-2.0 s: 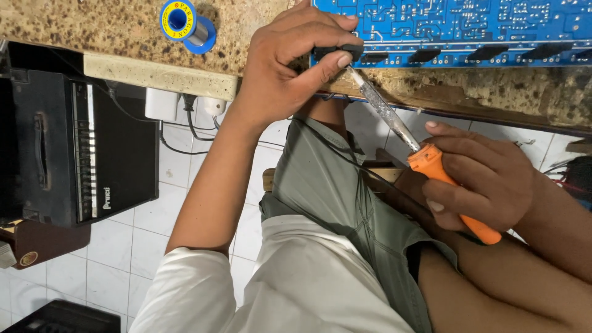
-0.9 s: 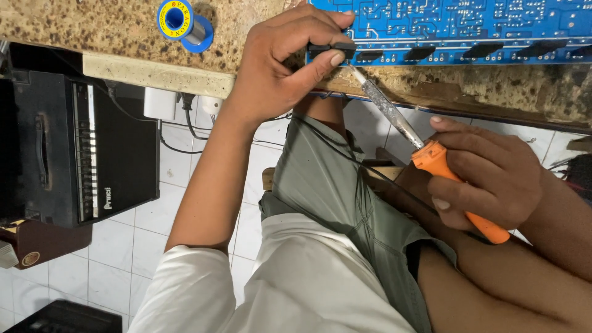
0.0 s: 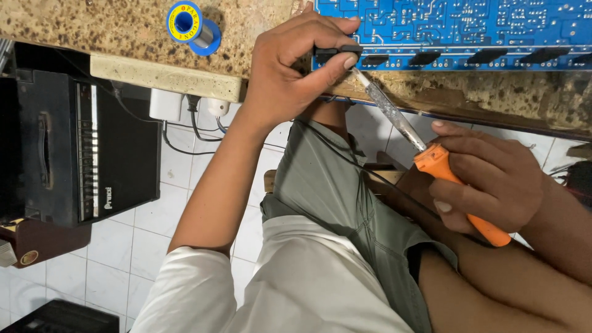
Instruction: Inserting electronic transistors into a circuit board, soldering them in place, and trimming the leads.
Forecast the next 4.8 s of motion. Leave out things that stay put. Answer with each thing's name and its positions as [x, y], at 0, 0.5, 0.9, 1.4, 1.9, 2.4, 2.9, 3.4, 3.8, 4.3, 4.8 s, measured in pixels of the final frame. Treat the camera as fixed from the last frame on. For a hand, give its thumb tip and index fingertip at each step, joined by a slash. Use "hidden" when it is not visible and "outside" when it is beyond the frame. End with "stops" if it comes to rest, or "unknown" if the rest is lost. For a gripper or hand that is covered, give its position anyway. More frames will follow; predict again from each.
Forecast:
orange-handled soldering iron: [432, 159] [435, 158] [436, 157] [438, 155] [445, 142] [450, 131] [450, 128] [456, 130] [459, 133] stops
black transistor: [350, 52] [355, 51] [362, 51] [357, 50] [354, 49] [351, 52] [345, 57] [350, 54] [354, 57] [362, 55] [359, 57]
left hand: [353, 64]/[348, 56] [352, 64]/[353, 50] [353, 63]/[351, 52] [351, 62]/[346, 54] [349, 62]/[355, 38] [350, 62]/[354, 41] [343, 66]/[340, 59] [338, 83]/[358, 40] [345, 79]/[359, 46] [342, 71]/[366, 39] [340, 74]/[364, 43]
right hand: [434, 192]/[437, 183] [437, 191]/[439, 182] [437, 193]/[439, 182] [443, 184]/[441, 180] [461, 177]/[452, 175] [478, 164]/[460, 159] [482, 160]/[461, 156] [488, 163]/[466, 162] [489, 164]/[470, 163] [493, 166]/[474, 165] [488, 175]/[472, 170]

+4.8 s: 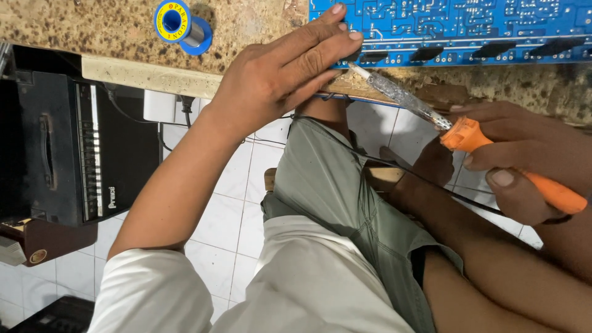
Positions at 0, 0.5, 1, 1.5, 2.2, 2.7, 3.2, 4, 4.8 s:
orange-handled soldering iron: [461, 134] [456, 147] [448, 145] [444, 147] [450, 151] [432, 160] stops
right hand: [489, 173]/[473, 169] [478, 185]/[464, 181] [461, 177]/[455, 175] [457, 177]/[454, 177] [464, 181]/[459, 180] [439, 203]/[432, 186] [444, 189]/[441, 188] stops

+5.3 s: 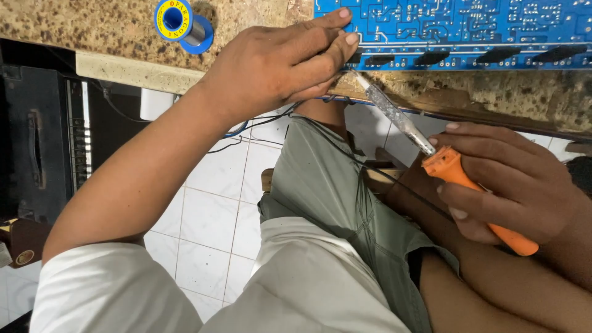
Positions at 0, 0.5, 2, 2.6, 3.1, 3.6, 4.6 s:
left hand: [333, 65]/[353, 42] [335, 69]/[351, 47] [334, 78]/[357, 41] [337, 83]/[359, 42] [336, 72]/[353, 42] [332, 73]/[355, 43] [327, 79]/[345, 36]
right hand: [448, 195]/[445, 188] [454, 186]/[450, 185] [456, 189]/[449, 187] [451, 189]/[448, 191] [448, 179]/[449, 184] [447, 178]/[449, 183] [455, 191]/[453, 194]

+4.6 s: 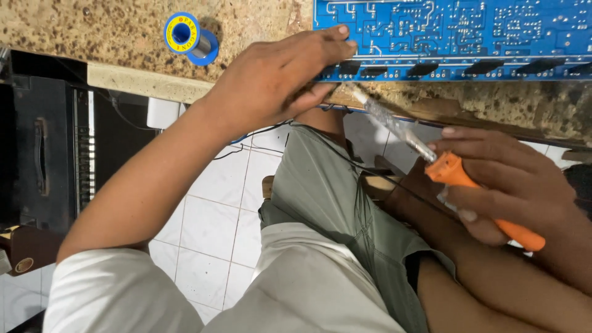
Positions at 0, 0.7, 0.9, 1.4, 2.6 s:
orange-handled soldering iron: [444, 167] [511, 164] [509, 163] [509, 157] [494, 166]
blue circuit board: [461, 36] [462, 16] [462, 2] [458, 2] [480, 15]
black transistor: [349, 68] [325, 19] hidden hidden [336, 67]
left hand: [327, 88]/[344, 49] [338, 55]/outside [339, 16]/outside [338, 5]/[332, 7] [320, 66]/[338, 48]
right hand: [451, 196]/[449, 198] [493, 197]/[500, 200] [508, 203]/[491, 170] [502, 188]/[505, 185] [493, 204]/[493, 187]

